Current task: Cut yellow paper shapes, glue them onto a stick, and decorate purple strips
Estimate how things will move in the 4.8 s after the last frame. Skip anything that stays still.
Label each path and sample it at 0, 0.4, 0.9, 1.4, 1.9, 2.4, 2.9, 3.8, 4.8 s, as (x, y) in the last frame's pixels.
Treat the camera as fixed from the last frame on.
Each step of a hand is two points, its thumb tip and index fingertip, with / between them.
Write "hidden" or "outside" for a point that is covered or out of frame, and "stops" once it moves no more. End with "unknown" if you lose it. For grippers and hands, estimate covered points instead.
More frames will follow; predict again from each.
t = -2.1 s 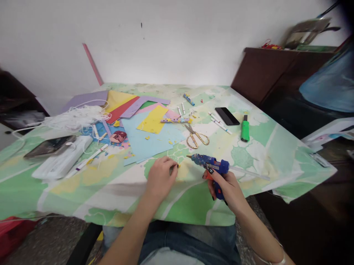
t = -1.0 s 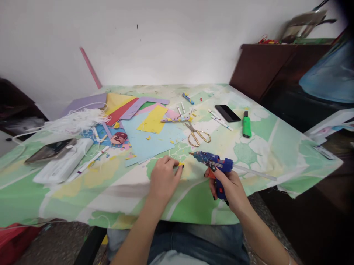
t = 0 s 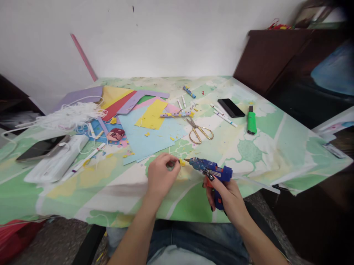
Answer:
blue hot glue gun: (213, 173) (212, 174) (204, 176) (203, 178) (203, 178) (203, 178) (203, 179) (234, 155) (233, 155)
small yellow paper cutout: (182, 162) (175, 156) (171, 157) (172, 155) (173, 156) (172, 156) (172, 156) (170, 156) (163, 161)
left hand: (176, 163)/(179, 163) (175, 156)/(174, 156) (170, 155)/(170, 156) (171, 157)/(171, 155) (171, 156)/(171, 155) (171, 157)/(171, 155) (171, 156)/(171, 155) (168, 156)/(168, 155) (160, 164)/(160, 162)
right hand: (210, 176)/(205, 186) (208, 178)/(204, 189) (201, 180)/(195, 189) (199, 183)/(200, 204) (198, 184)/(197, 200) (199, 184)/(198, 202) (198, 186)/(200, 204) (227, 164)/(233, 159) (188, 166)/(185, 166)

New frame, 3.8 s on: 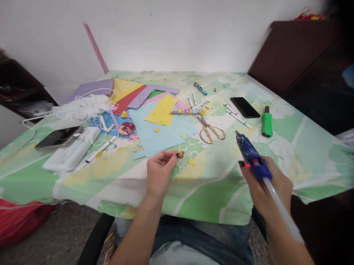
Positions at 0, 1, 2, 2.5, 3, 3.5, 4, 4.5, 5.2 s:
small yellow paper cutout: (181, 154) (174, 159) (185, 160) stops
left hand: (179, 154)/(179, 153) (172, 161)/(171, 159) (183, 163)/(185, 162) (184, 163)/(186, 163) (183, 163)/(185, 162) (182, 163)/(184, 163) (183, 164)/(186, 163) stops
right hand: (242, 167)/(247, 162) (199, 166)/(195, 165) (190, 162)/(187, 154) stops

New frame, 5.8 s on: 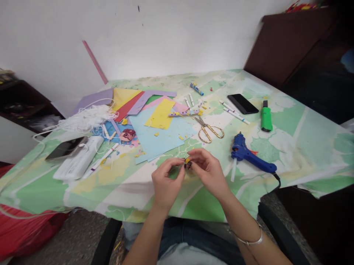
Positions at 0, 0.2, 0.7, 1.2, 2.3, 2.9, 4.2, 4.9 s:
right hand: (190, 164)/(189, 155) (190, 164)/(190, 155) (189, 165)/(190, 158) (190, 163)/(189, 159) (189, 163)/(189, 160) (190, 164)/(189, 158) (189, 168)/(189, 165) (189, 168)/(187, 166)

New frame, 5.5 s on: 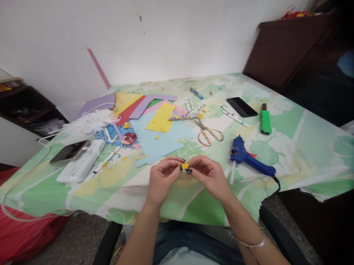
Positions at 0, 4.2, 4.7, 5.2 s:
blue hot glue gun: (247, 158) (294, 140) (297, 143) (297, 143)
small yellow paper cutout: (185, 166) (182, 154) stops
right hand: (188, 170)/(188, 167) (293, 145)/(300, 146) (216, 107)/(213, 106) (207, 111)/(206, 113)

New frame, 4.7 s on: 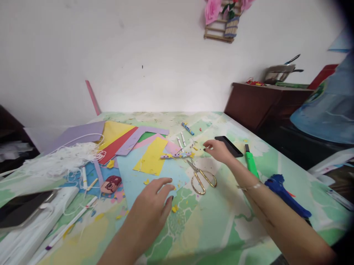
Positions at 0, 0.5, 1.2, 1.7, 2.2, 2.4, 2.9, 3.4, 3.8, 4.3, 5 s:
blue hot glue gun: (283, 194) (283, 194) (283, 194) (283, 194) (283, 194) (283, 194) (283, 194) (283, 194) (279, 187) (316, 217) (223, 224)
small yellow paper cutout: (175, 209) (175, 209) (175, 209) (175, 209) (175, 209) (175, 209) (184, 212) (195, 216) (193, 213) (193, 221) (198, 234)
decorated purple paper stick with tassel: (177, 156) (182, 154) (180, 147) (185, 186) (185, 186) (181, 185) stops
left hand: (168, 195)/(176, 189) (176, 157)/(178, 154) (172, 147)/(173, 149) (177, 179)/(179, 181) (175, 189)/(179, 185) (174, 205)/(179, 203) (173, 208)/(176, 212) (196, 218)/(193, 214) (193, 217)/(191, 212) (189, 221)/(195, 224) (195, 242)/(202, 243)
right hand: (207, 149)/(204, 147) (198, 149)/(198, 151) (207, 153)/(206, 154) (212, 229)/(209, 231) (209, 248)/(206, 248) (208, 251)/(206, 250) (212, 257)/(209, 255) (282, 200)/(287, 192) (274, 191)/(283, 192) (287, 225)/(291, 222) (201, 232)/(204, 231)

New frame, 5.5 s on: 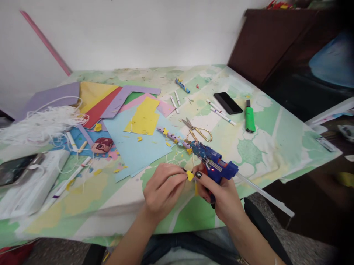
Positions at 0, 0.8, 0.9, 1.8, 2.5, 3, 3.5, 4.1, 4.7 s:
blue hot glue gun: (214, 165) (232, 205) (231, 203) (231, 203) (234, 204) (233, 207) (261, 168) (262, 150) (262, 150)
small yellow paper cutout: (190, 175) (185, 172) (185, 172) (185, 173) (186, 172) (186, 172) (184, 173) (190, 170) (194, 168)
left hand: (184, 179)/(190, 179) (179, 179)/(185, 179) (180, 181)/(185, 180) (179, 185)/(185, 181) (180, 185)/(187, 180) (180, 184)/(187, 181) (180, 179)/(186, 180) (181, 171)/(185, 172) (191, 168)/(194, 167)
right hand: (199, 172)/(200, 172) (214, 207)/(218, 213) (214, 207)/(219, 214) (215, 205)/(220, 213) (218, 206)/(220, 210) (216, 207)/(219, 210) (245, 170)/(254, 168) (259, 157)/(269, 144) (201, 169)/(200, 171)

